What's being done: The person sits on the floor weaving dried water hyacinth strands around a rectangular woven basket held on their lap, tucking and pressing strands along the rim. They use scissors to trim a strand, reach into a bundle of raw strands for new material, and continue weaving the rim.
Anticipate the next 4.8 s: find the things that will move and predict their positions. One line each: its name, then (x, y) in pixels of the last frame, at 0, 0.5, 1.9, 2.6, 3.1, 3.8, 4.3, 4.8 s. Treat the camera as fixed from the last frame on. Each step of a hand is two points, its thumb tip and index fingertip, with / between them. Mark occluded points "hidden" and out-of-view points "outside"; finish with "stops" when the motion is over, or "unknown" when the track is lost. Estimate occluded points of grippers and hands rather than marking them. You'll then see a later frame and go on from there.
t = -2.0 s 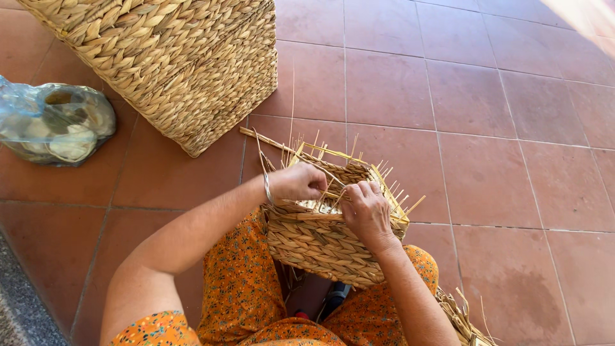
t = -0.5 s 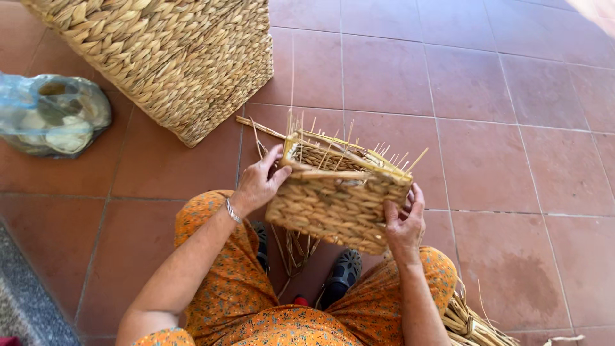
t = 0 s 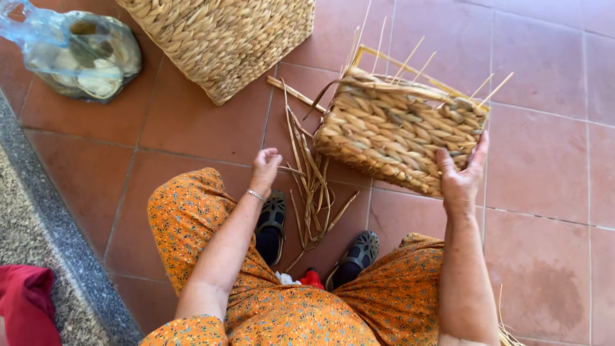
small rectangular woven basket: (399, 130) (369, 131) (313, 105) (312, 140) (344, 177) (365, 187) (369, 185) (372, 192)
black scissors: hidden hidden outside hidden hidden (503, 332) (439, 246) (423, 231)
dark brown hyacinth strand: (394, 88) (366, 98) hidden (304, 114) (333, 158) (372, 194) (386, 229) (370, 235)
left hand: (283, 152)/(278, 147) (319, 151)/(301, 101) (247, 112)/(246, 104) (273, 171)/(247, 126) (289, 203)/(268, 168) (334, 204)/(340, 193) (358, 256)/(366, 245) (367, 171)/(367, 150)
right hand: (438, 150)/(485, 126) (461, 203)/(457, 193) outside outside unknown

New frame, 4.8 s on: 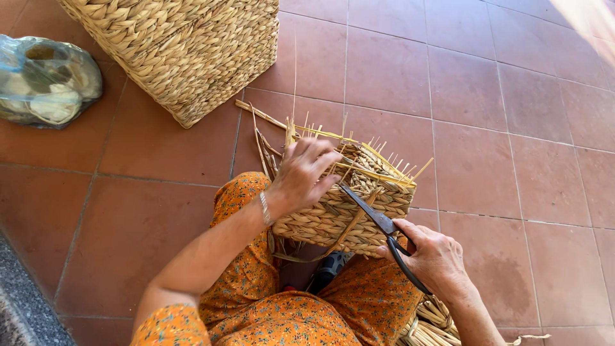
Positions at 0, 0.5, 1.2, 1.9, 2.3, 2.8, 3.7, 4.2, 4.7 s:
small rectangular woven basket: (341, 200) (342, 200) (343, 199) (339, 198) (336, 199) (334, 197) (333, 197) (328, 196) (327, 195)
black scissors: (389, 233) (383, 224) (378, 223) (406, 252) (405, 260) (387, 250) (376, 250) (377, 253) (426, 276)
left hand: (336, 181)/(334, 162) (356, 172)/(354, 168) (354, 169)/(353, 166) (347, 175)/(344, 178) (332, 189)/(339, 195) (341, 184)/(342, 188) (338, 191)/(335, 197) (336, 191)/(331, 197) (342, 175)/(352, 159)
right hand: (379, 250)/(397, 219) (372, 242)/(391, 209) (367, 236)/(393, 230) (394, 274)/(415, 242) (394, 284)/(415, 255) (378, 276)/(392, 240) (379, 271)/(382, 237) (373, 276)/(383, 241) (417, 272)/(433, 268)

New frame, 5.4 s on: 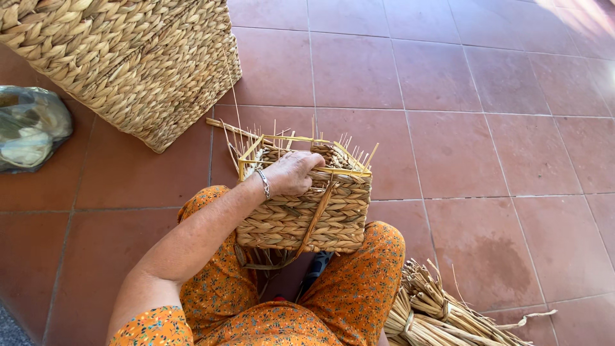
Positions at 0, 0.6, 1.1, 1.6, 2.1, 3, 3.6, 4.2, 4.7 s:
small rectangular woven basket: (303, 199) (303, 200) (302, 198) (302, 197) (306, 200) (297, 212) (293, 211) stops
dark brown hyacinth strand: (310, 231) (310, 231) (310, 231) (317, 217) (323, 189) (322, 172) (344, 107) (353, 204) (349, 209)
pale hyacinth strand: hidden (318, 179) (310, 173) (347, 196) (354, 180) (345, 215) (336, 211) stops
left hand: (308, 176)/(318, 167) (309, 185)/(299, 189) (300, 173)/(283, 178) (355, 271)/(346, 254) (312, 183)/(312, 179) (320, 204)/(338, 185) (340, 120)/(345, 117) (342, 204)/(343, 203) (346, 201)/(338, 206)
right hand: (361, 270)/(365, 266) (406, 196)/(422, 180) (350, 174)/(358, 161) (349, 198)/(347, 195) (363, 181)/(374, 186) (356, 220)/(366, 224) (349, 223)/(344, 207) (348, 225)/(341, 212) (340, 217)/(344, 214)

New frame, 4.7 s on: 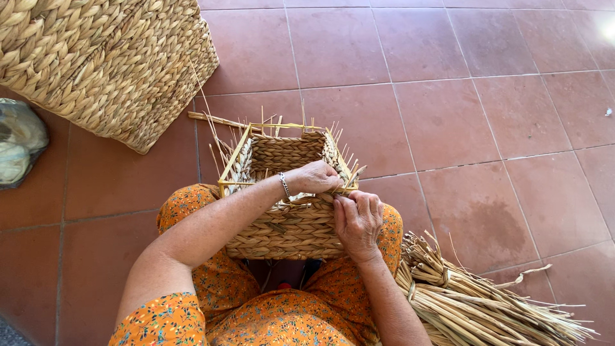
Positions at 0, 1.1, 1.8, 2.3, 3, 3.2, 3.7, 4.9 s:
dark brown hyacinth strand: (344, 190) (352, 192) (356, 196) (372, 197) (408, 214) (422, 222) hidden (432, 224)
pale hyacinth strand: (332, 197) (350, 202) (358, 210) (355, 204) (358, 192) (348, 189) (365, 195) (351, 188)
left hand: (340, 182)/(334, 188) (326, 201)/(321, 176) (325, 198)/(327, 189) (326, 184)/(329, 180) (325, 185)/(337, 176) (329, 197)/(340, 184) (336, 193)/(332, 188) (339, 180)/(336, 158)
right hand: (335, 200)/(340, 196) (373, 191)/(370, 189) (384, 200)/(384, 191) (416, 203)/(419, 195) (371, 195)/(372, 191) (362, 192)/(363, 186) (353, 190)/(363, 184) (366, 188)/(374, 187)

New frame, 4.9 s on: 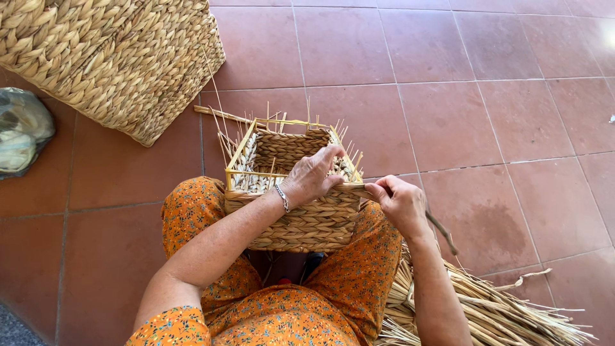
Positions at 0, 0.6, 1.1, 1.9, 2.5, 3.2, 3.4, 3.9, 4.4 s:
small rectangular woven basket: (292, 190) (287, 192) (286, 192) (288, 192) (285, 192) (286, 193) (285, 194) (284, 193) (280, 193)
dark brown hyacinth strand: (434, 223) (365, 200) (372, 201) (381, 203) (405, 216) stops
pale hyacinth strand: (354, 186) (400, 198) (362, 192) (367, 216) (346, 213) (341, 207) (340, 206) (335, 158) (343, 179)
left hand: (342, 178)/(340, 156) (343, 201)/(349, 189) (343, 191)/(343, 185) (344, 185)/(342, 181) (343, 192)/(340, 191) (342, 193)/(350, 190) (340, 186)/(345, 187) (323, 127)/(325, 124) (343, 183)/(339, 183)
right hand: (369, 186)/(377, 186) (376, 193)/(387, 191) (358, 188)/(368, 183) (380, 234)/(385, 227) (348, 203)/(352, 198) (342, 208)/(348, 201) (343, 205)/(351, 200) (352, 201)/(355, 195) (358, 194)/(354, 184)

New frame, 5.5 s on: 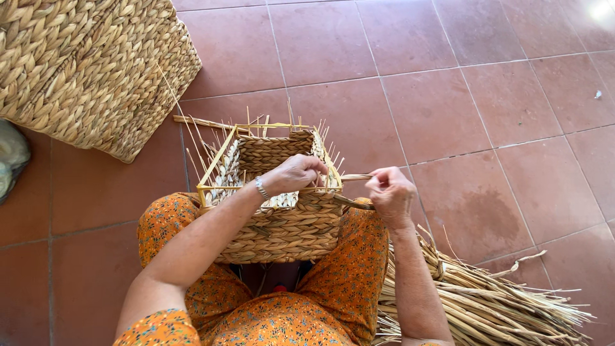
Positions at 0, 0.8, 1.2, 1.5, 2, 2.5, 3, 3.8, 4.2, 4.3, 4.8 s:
small rectangular woven basket: (271, 199) (271, 198) (272, 198) (270, 199) (263, 195) (342, 159) (346, 179) (353, 176) stops
dark brown hyacinth strand: (356, 204) (356, 204) (349, 199) (357, 196) (364, 191) (329, 171) (302, 188) (304, 181) (285, 106) (295, 108) (319, 120)
pale hyacinth strand: (357, 177) (372, 181) (364, 179) (364, 179) (355, 168) (317, 122) (294, 157) (307, 168) (302, 166) (305, 165) (316, 174)
left hand: (322, 178)/(328, 177) (318, 185)/(318, 182) (315, 188)/(315, 187) (319, 184)/(319, 178) (330, 170)/(319, 181) (277, 114)/(272, 124) (275, 147)/(275, 147) (278, 170)/(287, 156) (297, 159)/(291, 155) (299, 158)/(293, 154) (297, 159)/(296, 136)
right hand: (373, 178)/(373, 178) (400, 177)/(406, 175) (350, 196)/(356, 191) (369, 189)/(377, 188) (394, 197)/(400, 198) (425, 168)/(426, 158) (403, 197)/(417, 194) (385, 181)/(393, 171) (302, 170)/(306, 159) (305, 167)/(308, 157) (309, 145)/(309, 142)

